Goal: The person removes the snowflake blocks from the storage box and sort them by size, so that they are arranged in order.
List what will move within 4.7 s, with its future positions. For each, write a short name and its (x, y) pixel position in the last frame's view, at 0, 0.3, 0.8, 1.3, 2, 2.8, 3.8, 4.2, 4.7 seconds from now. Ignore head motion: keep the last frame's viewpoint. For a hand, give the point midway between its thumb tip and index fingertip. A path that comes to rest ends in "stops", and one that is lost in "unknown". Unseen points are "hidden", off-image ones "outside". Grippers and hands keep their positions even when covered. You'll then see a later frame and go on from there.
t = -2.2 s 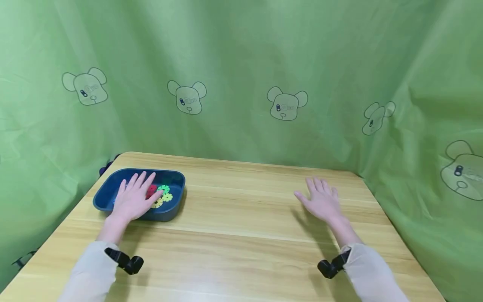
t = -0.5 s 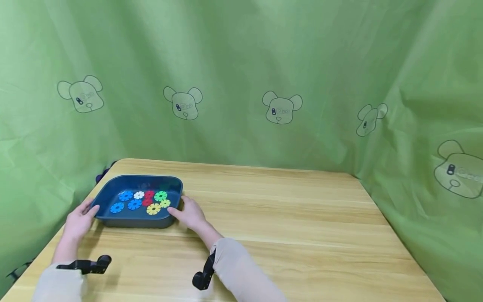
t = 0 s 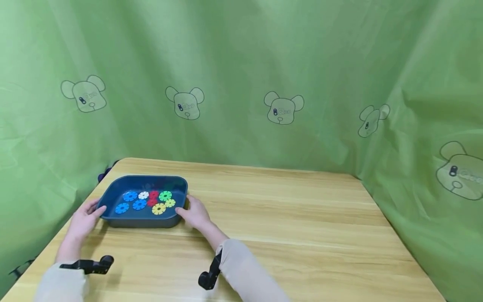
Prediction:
dark blue storage box: (143, 201) (151, 202) (166, 204) (182, 207) (202, 216) (207, 219) stops
green snowflake block: (165, 196) (172, 197) (184, 198) (199, 202) (219, 209) stops
yellow snowflake block: (158, 209) (166, 209) (180, 212) (195, 216) (215, 223) (219, 227) stops
blue snowflake block: (140, 204) (146, 204) (160, 207) (174, 211) (194, 218) (198, 221) stops
blue snowflake block: (130, 196) (136, 197) (149, 199) (163, 202) (183, 208) (186, 211) stops
right hand: (195, 200) (203, 198) (218, 200) (233, 204) (254, 213) (262, 215) (230, 192) (234, 201) (233, 211)

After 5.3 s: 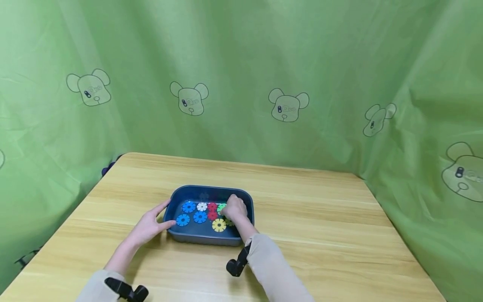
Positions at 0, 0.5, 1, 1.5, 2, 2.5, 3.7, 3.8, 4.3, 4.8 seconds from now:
green snowflake block: (223, 209) (223, 206) (228, 192) (260, 189) (271, 202) (266, 203) stops
right hand: (236, 207) (237, 201) (244, 187) (275, 184) (284, 197) (281, 199) (278, 184) (274, 181) (241, 181) (228, 206)

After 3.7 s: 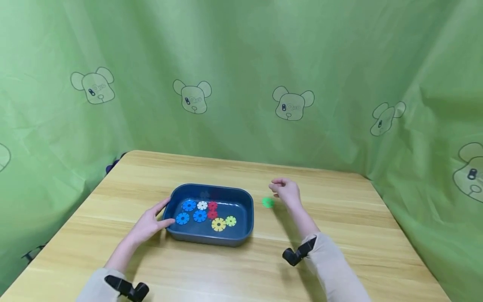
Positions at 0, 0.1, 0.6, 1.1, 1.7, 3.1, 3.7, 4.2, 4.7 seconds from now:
yellow snowflake block: (219, 224) (219, 224) (219, 224) (219, 224) (218, 224) (224, 208) (254, 195) (278, 199) (283, 205)
right hand: (282, 183) (277, 180) (244, 180) (230, 205) (230, 221) (237, 204) (268, 192) (292, 196) (297, 200)

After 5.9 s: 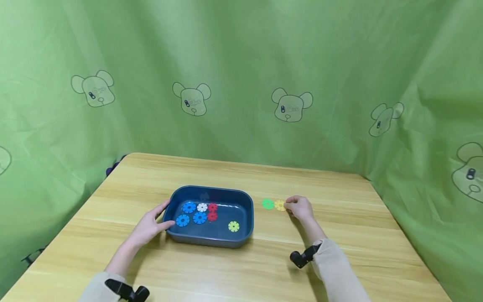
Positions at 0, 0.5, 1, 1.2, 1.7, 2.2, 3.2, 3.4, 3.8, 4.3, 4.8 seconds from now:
blue snowflake block: (200, 217) (200, 217) (200, 217) (200, 217) (200, 217) (200, 217) (197, 218) (197, 218) (200, 218) (202, 216) (215, 207)
right hand: (296, 203) (291, 192) (264, 183) (250, 183) (223, 191) (214, 206) (211, 216) (211, 217) (213, 216) (215, 211) (229, 202)

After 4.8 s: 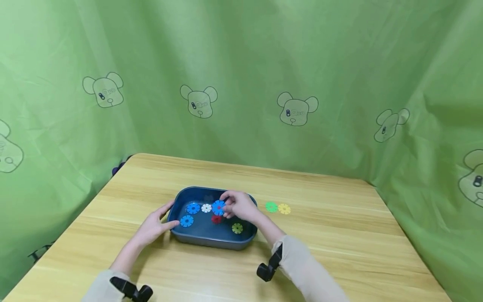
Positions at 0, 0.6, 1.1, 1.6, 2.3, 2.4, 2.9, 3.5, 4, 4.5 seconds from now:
blue snowflake block: (219, 208) (253, 196) (286, 198) (300, 205) (299, 211) stops
right hand: (234, 204) (268, 193) (301, 196) (315, 202) (314, 209) (314, 209) (314, 209) (307, 198) (280, 186) (239, 187)

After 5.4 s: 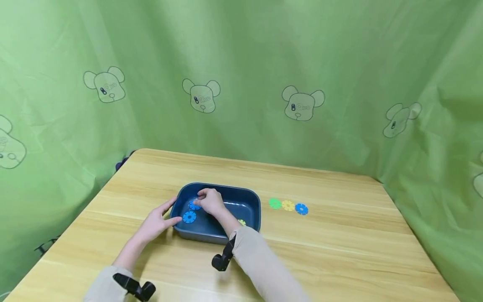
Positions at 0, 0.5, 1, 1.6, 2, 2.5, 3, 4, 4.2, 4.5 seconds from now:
blue snowflake block: (195, 205) (195, 204) (195, 205) (200, 203) (201, 202) (209, 198) (237, 187) (306, 201) (314, 204) (318, 209)
right hand: (208, 197) (207, 201) (208, 203) (214, 200) (215, 196) (225, 193) (252, 183) (321, 198) (328, 201) (332, 206)

